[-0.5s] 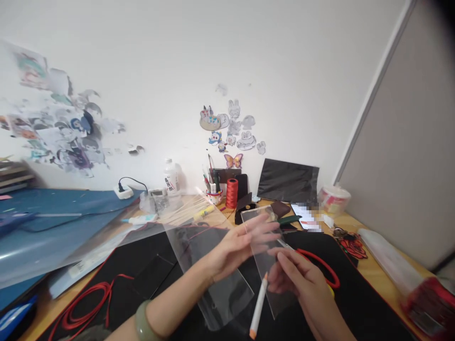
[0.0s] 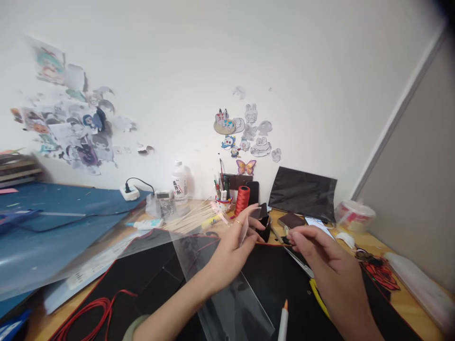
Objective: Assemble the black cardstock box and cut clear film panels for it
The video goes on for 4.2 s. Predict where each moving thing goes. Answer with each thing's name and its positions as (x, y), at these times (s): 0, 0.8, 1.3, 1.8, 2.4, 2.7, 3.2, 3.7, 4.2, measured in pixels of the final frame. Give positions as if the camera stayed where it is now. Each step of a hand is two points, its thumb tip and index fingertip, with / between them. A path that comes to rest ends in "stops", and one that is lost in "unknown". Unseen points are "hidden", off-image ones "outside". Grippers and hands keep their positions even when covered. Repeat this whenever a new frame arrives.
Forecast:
small clear film panel: (267, 237) (254, 226) (252, 226) (253, 227) (250, 226) (250, 226) (250, 226) (254, 227) (254, 226)
left hand: (257, 234)/(258, 205) (247, 225)/(270, 201) (256, 227)/(277, 209) (252, 231)/(276, 213) (252, 229)/(269, 209) (252, 228)/(269, 207) (251, 228)/(267, 207) (257, 230)/(271, 209) (248, 223)/(266, 204)
right hand: (290, 231)/(286, 233) (266, 243)/(261, 236) (264, 244)/(262, 243) (261, 244)/(255, 234) (265, 245)/(252, 237) (265, 241)/(251, 237) (263, 241)/(251, 239) (263, 237)/(253, 240) (270, 241)/(262, 241)

